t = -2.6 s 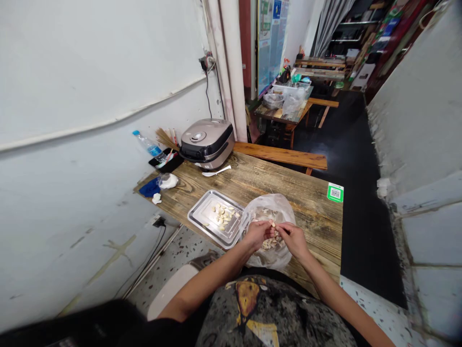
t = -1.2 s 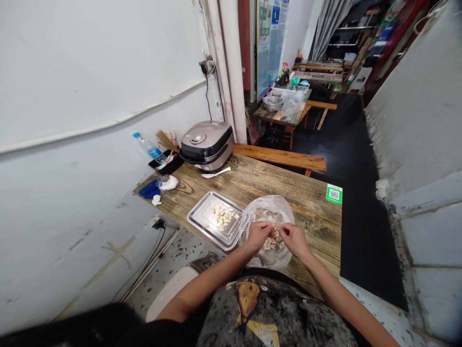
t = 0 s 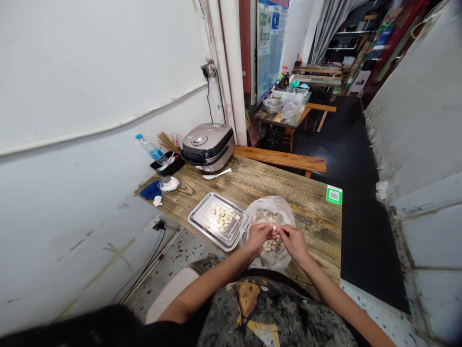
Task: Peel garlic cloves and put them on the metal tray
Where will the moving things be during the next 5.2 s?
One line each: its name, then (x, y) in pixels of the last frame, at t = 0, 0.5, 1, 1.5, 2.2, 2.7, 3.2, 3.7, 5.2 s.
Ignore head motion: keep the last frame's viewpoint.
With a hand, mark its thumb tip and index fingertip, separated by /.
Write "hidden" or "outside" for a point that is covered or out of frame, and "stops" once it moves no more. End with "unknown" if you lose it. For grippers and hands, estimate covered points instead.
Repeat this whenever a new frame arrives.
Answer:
garlic clove: (274, 227) (275, 228) (277, 228) (279, 227) (280, 225) (279, 227) (279, 225) (283, 224) (280, 227)
right hand: (279, 229)/(275, 231) (278, 229)/(275, 234) (279, 230)/(278, 236) (279, 226)/(277, 224) (282, 228)/(280, 224) (283, 231)/(278, 226) (282, 229)/(277, 225) (287, 223)/(282, 220) (283, 229)/(280, 234)

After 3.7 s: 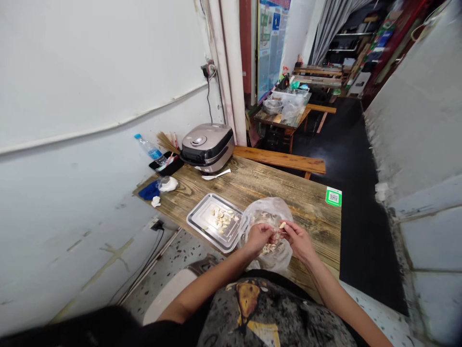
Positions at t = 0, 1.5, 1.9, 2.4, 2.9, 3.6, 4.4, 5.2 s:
garlic clove: (282, 226) (279, 229) (277, 231) (272, 229) (274, 229) stops
right hand: (286, 225)/(281, 222) (282, 231)/(279, 236) (280, 232)/(278, 234) (277, 232)/(278, 236) (277, 229)/(274, 230) (279, 231)/(279, 233) (277, 230)/(274, 229) (278, 231)/(275, 231)

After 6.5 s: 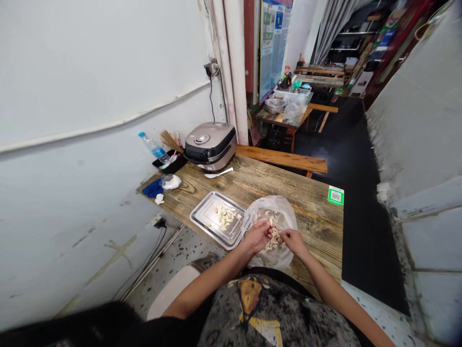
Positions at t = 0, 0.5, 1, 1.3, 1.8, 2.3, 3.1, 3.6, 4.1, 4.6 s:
right hand: (280, 232)/(280, 237) (279, 223)/(275, 224) (279, 224)/(277, 226) (279, 224)/(277, 227) (283, 226)/(282, 234) (278, 224)/(276, 227) (279, 225)/(277, 228) (281, 226)/(277, 228) (281, 226)/(278, 230) (282, 225)/(279, 232)

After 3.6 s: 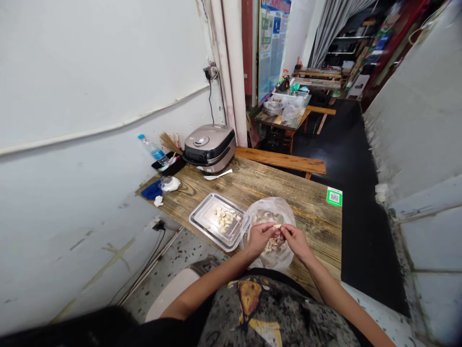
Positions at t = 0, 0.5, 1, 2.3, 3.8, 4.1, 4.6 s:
left hand: (277, 228)/(278, 225) (276, 227)/(279, 226) (276, 227)/(279, 227) (279, 228)/(281, 239) (278, 226)/(283, 231) (276, 226)/(282, 223) (278, 226)/(282, 224)
right hand: (280, 228)/(276, 230) (280, 227)/(277, 231) (281, 227)/(278, 234) (282, 226)/(282, 237) (283, 225)/(281, 236) (281, 226)/(279, 236) (282, 228)/(279, 225)

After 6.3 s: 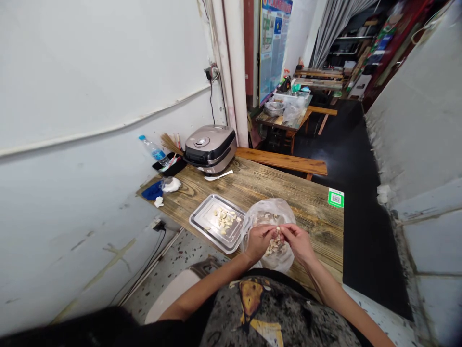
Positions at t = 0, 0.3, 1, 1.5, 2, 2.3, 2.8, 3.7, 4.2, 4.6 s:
garlic clove: (278, 228) (279, 228) (276, 232) (280, 234) (282, 229) (280, 230) (244, 223) hidden hidden hidden
left hand: (275, 230)/(278, 229) (269, 225)/(273, 233) (276, 224)/(273, 235) (279, 232)/(280, 233) (274, 227)/(274, 235) (278, 233)/(277, 236) (244, 217)/(244, 221) (263, 237)/(265, 236) (271, 232)/(270, 236) (272, 235)/(272, 238)
right hand: (282, 228)/(279, 227) (281, 229)/(280, 226) (278, 235)/(276, 234) (283, 232)/(282, 236) (284, 233)/(282, 228) (282, 232)/(284, 229) (276, 235)/(275, 235) (273, 238)/(272, 239) (272, 235)/(268, 233) (273, 238)/(269, 238)

